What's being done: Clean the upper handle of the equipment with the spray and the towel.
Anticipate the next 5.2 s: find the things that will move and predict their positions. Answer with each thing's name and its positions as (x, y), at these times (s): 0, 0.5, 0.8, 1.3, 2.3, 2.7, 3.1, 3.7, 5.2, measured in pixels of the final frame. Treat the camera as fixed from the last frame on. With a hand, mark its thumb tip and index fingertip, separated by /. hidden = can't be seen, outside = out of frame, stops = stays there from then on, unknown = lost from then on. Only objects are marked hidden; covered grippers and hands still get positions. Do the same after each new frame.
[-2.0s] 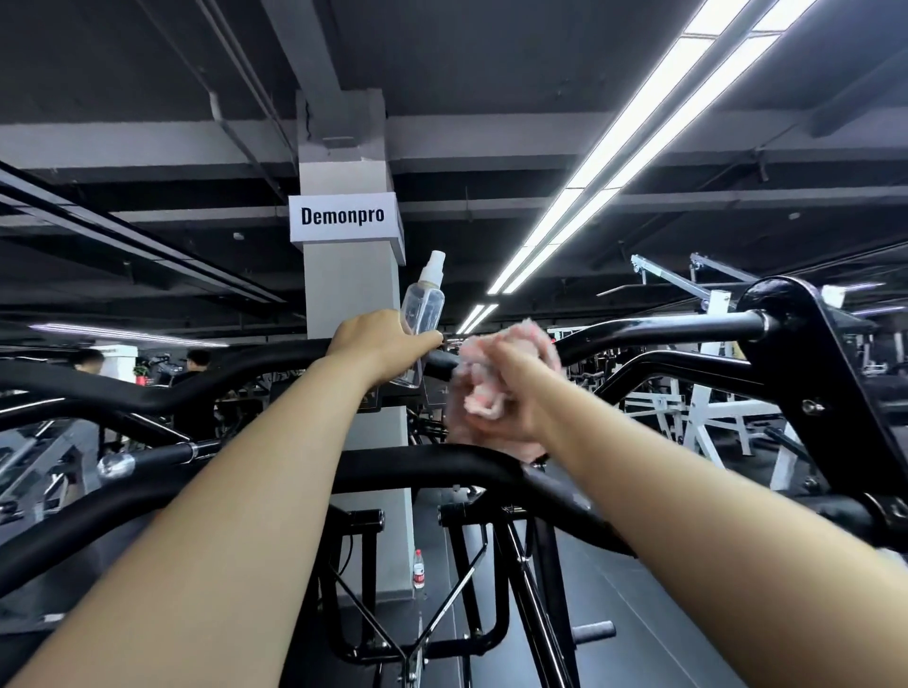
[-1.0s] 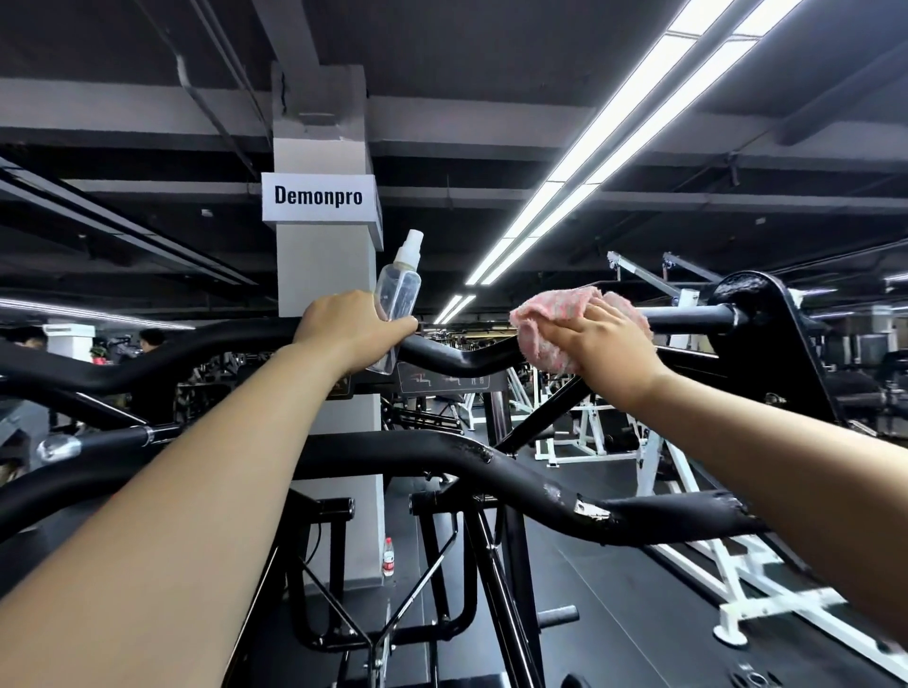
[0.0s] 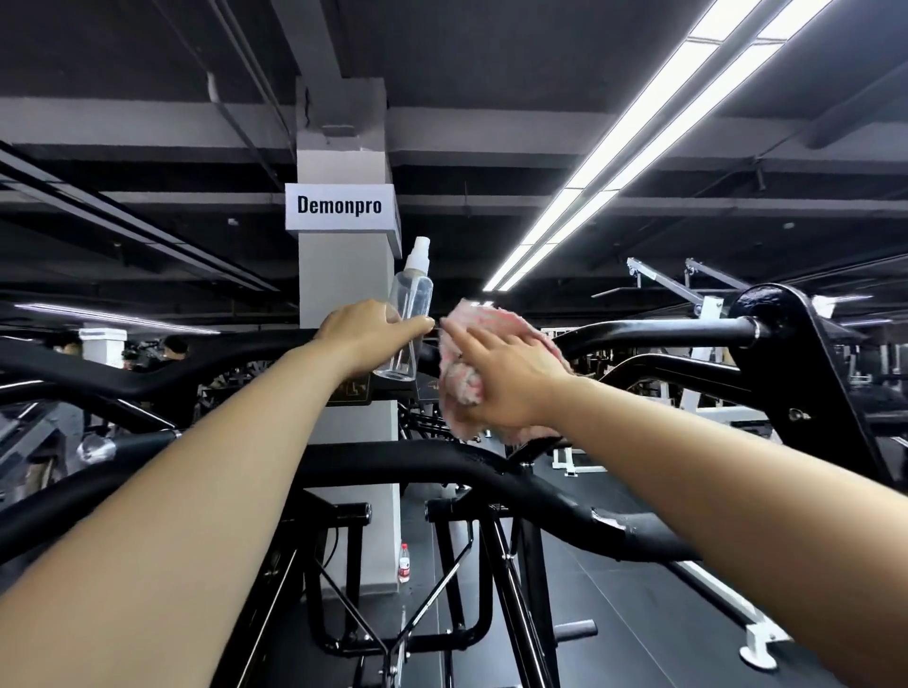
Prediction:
clear spray bottle with white nozzle: (409, 308) (481, 322) (475, 350) (466, 376) (471, 385) (478, 386) (478, 390) (424, 365) (460, 397)
pink striped towel: (485, 369) (510, 378) (542, 350) (639, 416) (666, 329) (544, 362) (630, 428) (500, 543) (571, 583)
left hand: (432, 312)/(399, 344) (516, 342)/(500, 365) (520, 350)/(484, 376) (501, 380)/(496, 407) (508, 394)/(500, 421) (508, 393)/(506, 414) (511, 397)/(507, 419) (455, 359)/(468, 384) (490, 396)/(474, 405)
right hand: (458, 412)/(441, 319) (523, 392)/(510, 366) (571, 366)/(554, 350) (622, 421)/(653, 396) (691, 361)/(676, 301) (537, 398)/(532, 389) (611, 407)/(628, 416) (449, 468)/(459, 474) (591, 553)/(588, 532)

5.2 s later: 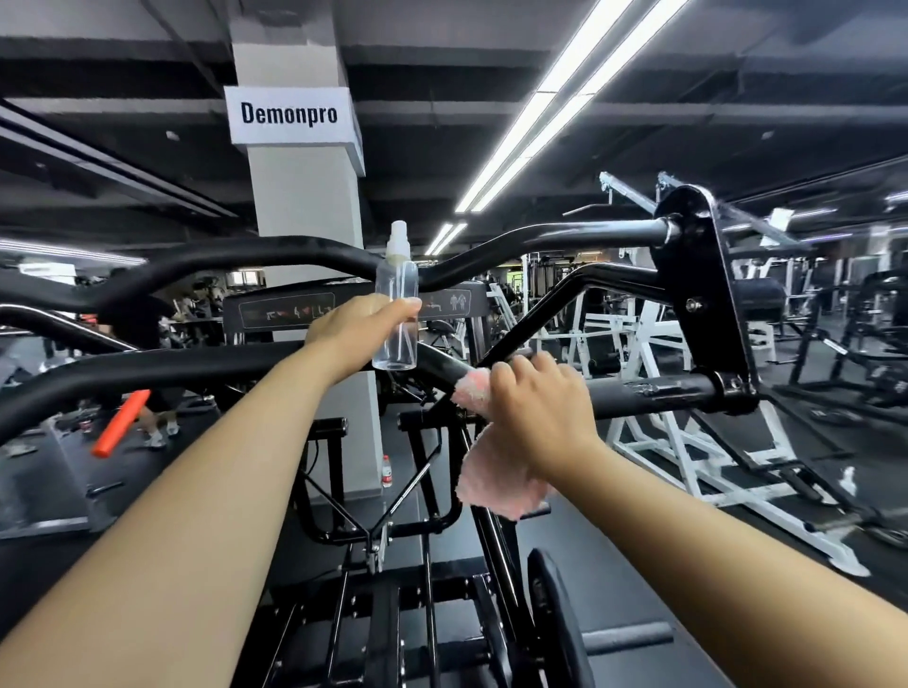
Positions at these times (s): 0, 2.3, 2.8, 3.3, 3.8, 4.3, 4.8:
pink striped towel: (497, 447) (610, 432) (666, 425) (692, 477) (707, 416) (690, 426) (638, 428)
left hand: (421, 293)/(413, 306) (431, 296)/(404, 332) (432, 299)/(397, 335) (435, 296)/(403, 332) stops
right hand: (515, 425)/(511, 407) (632, 373)/(613, 361) (599, 409)/(642, 424) (696, 420)/(696, 416) (643, 340)/(669, 299) (669, 433)/(650, 396) (594, 413)/(596, 379)

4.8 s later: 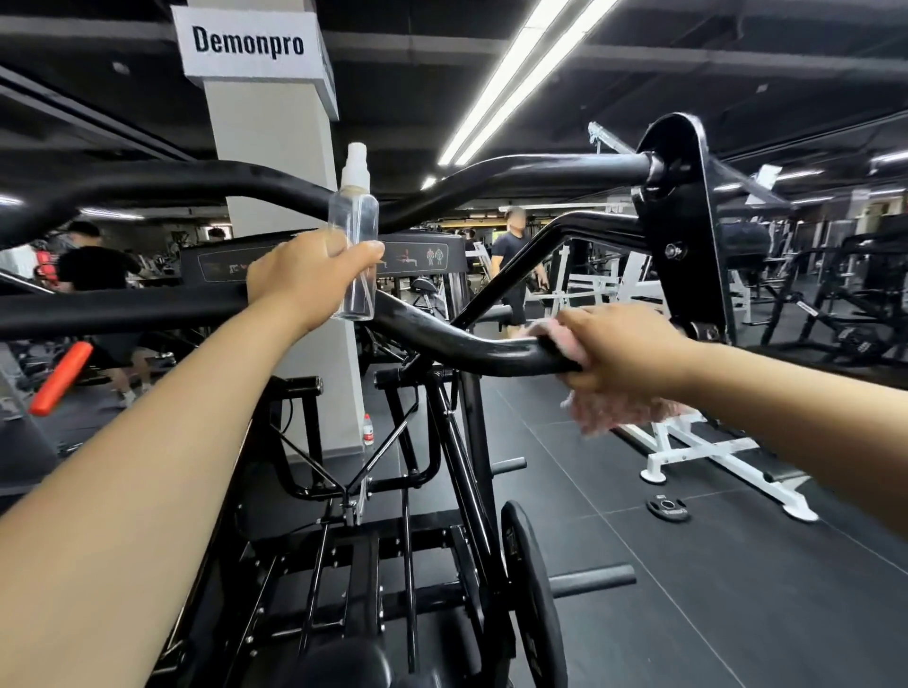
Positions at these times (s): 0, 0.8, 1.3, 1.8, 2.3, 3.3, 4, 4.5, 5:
clear spray bottle with white nozzle: (355, 234) (351, 234) (350, 233) (351, 231) (347, 231) (258, 215) (246, 219) (303, 238) (433, 207)
pink striped towel: (603, 383) (540, 372) (542, 402) (496, 404) (489, 367) (392, 349) (391, 348) (399, 343) (404, 336)
left hand: (381, 235)/(354, 274) (380, 243)/(345, 281) (374, 235)/(339, 278) (376, 238)/(347, 277) (369, 241)/(349, 282) (282, 207)/(308, 241) (277, 215)/(298, 255) (346, 258)/(331, 262) (376, 295)/(385, 316)
right hand: (558, 367)/(562, 331) (520, 384)/(508, 318) (493, 364)/(521, 327) (433, 387)/(442, 310) (440, 285)/(452, 314) (314, 307)/(321, 278) (323, 334)/(337, 319) (284, 232)/(286, 252) (395, 171)/(393, 201)

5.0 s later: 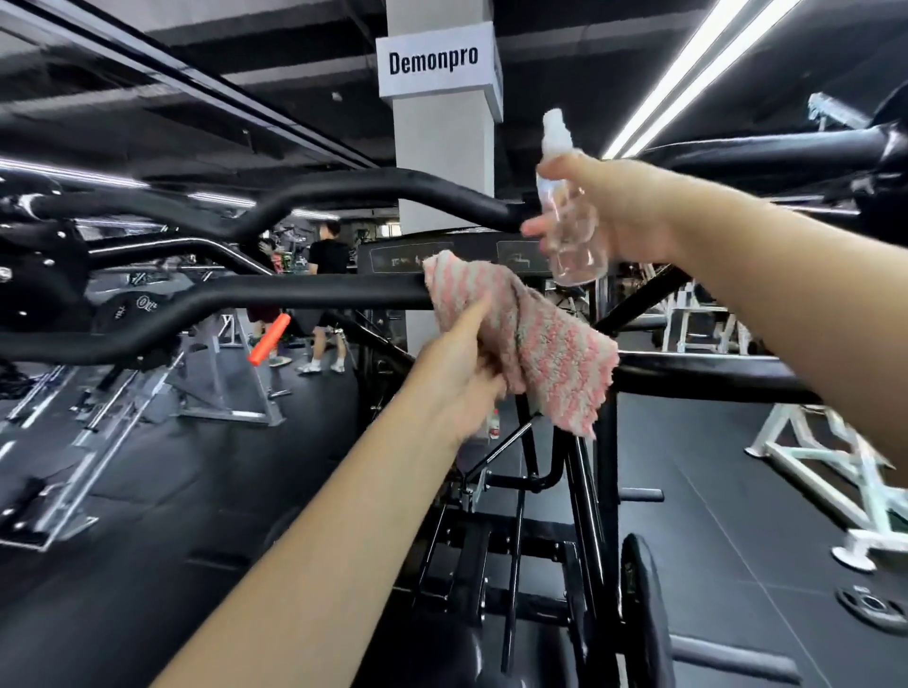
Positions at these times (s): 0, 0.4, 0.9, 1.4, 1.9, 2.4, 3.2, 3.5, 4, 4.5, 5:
clear spray bottle with white nozzle: (570, 206) (582, 300) (612, 324) (752, 313) (749, 252) (785, 252) (797, 251) (812, 263) (768, 339) (759, 352) (718, 348)
pink striped towel: (525, 336) (509, 315) (503, 318) (530, 323) (555, 345) (535, 334) (635, 350) (654, 369) (666, 393) (636, 382) (637, 375)
left hand: (500, 293)/(509, 315) (464, 246)/(511, 256) (445, 277)/(458, 294) (526, 263)/(518, 285) (588, 329)/(564, 343) (553, 298)/(564, 333) (659, 436)/(623, 343) (679, 400)/(660, 338) (698, 498)/(649, 420) (644, 344)/(596, 341) (604, 316)/(620, 318)
right hand: (532, 170)/(529, 200) (538, 264)/(507, 302) (578, 290)/(554, 320) (701, 278)/(684, 313) (726, 205)/(686, 236) (761, 209)/(732, 239) (769, 206)/(744, 239) (788, 216)/(755, 249) (739, 305)/(684, 314) (712, 316)/(691, 343) (663, 316)/(674, 364)

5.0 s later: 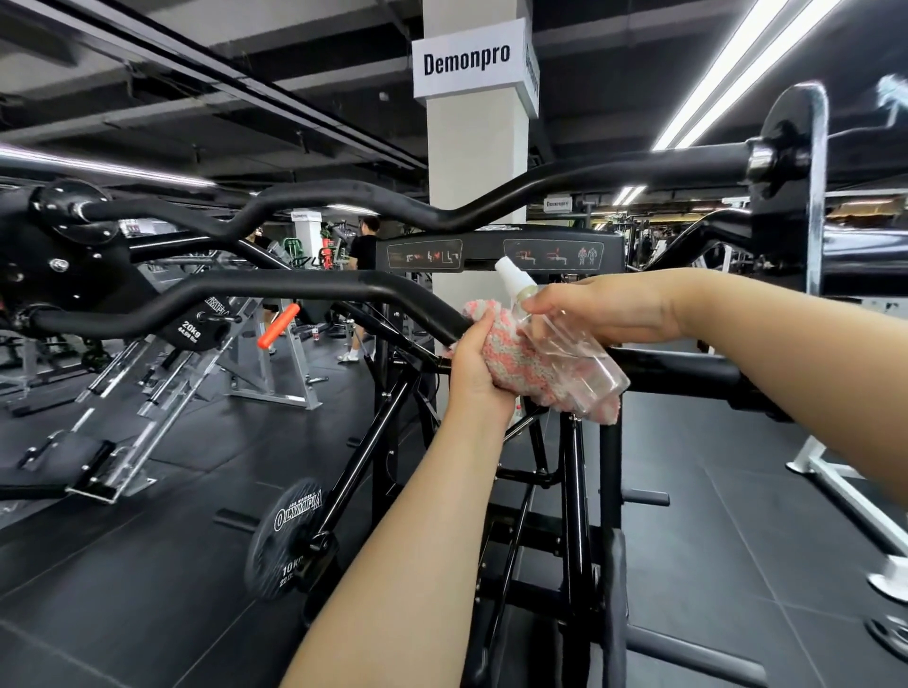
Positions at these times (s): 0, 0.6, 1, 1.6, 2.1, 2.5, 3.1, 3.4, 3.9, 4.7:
clear spray bottle with white nozzle: (563, 338) (625, 343) (628, 343) (666, 348) (689, 352) (701, 326) (784, 270) (783, 282) (779, 282) (780, 332)
pink striped towel: (528, 362) (561, 367) (566, 361) (559, 356) (603, 394) (640, 381) (643, 385) (610, 451) (490, 342) (649, 352)
left hand: (500, 309)/(517, 311) (563, 303)/(577, 324) (536, 320)/(568, 311) (554, 359)/(563, 363) (552, 361)/(585, 351) (589, 344)/(629, 333) (586, 332)/(609, 350) (532, 383)/(559, 389) (514, 316)/(520, 330) (608, 242)/(679, 272)
right hand: (514, 309)/(530, 351) (563, 318)/(560, 345) (580, 309)/(579, 352) (616, 327)/(600, 356) (657, 324)/(623, 358) (654, 302)/(655, 346) (740, 225)/(705, 253) (734, 235)/(702, 265) (739, 232)/(697, 261) (728, 286)/(689, 325)

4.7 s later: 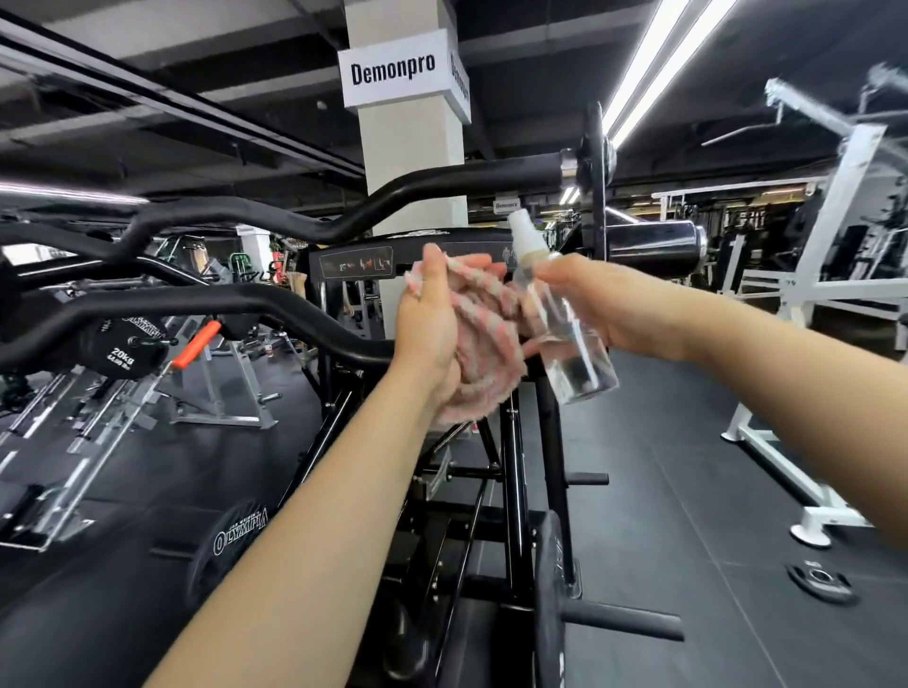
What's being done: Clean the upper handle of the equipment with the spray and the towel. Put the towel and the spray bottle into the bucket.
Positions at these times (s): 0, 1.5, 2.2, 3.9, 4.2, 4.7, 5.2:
clear spray bottle with white nozzle: (562, 312) (562, 299) (524, 343) hidden hidden hidden hidden
pink striped towel: (475, 338) (541, 409) (488, 387) hidden hidden hidden hidden
left hand: (429, 244)/(491, 267) (580, 347)/(584, 326) (431, 365)/(475, 327) unknown
right hand: (518, 277)/(497, 312) (520, 265)/(546, 305) (465, 309)/(499, 348) unknown

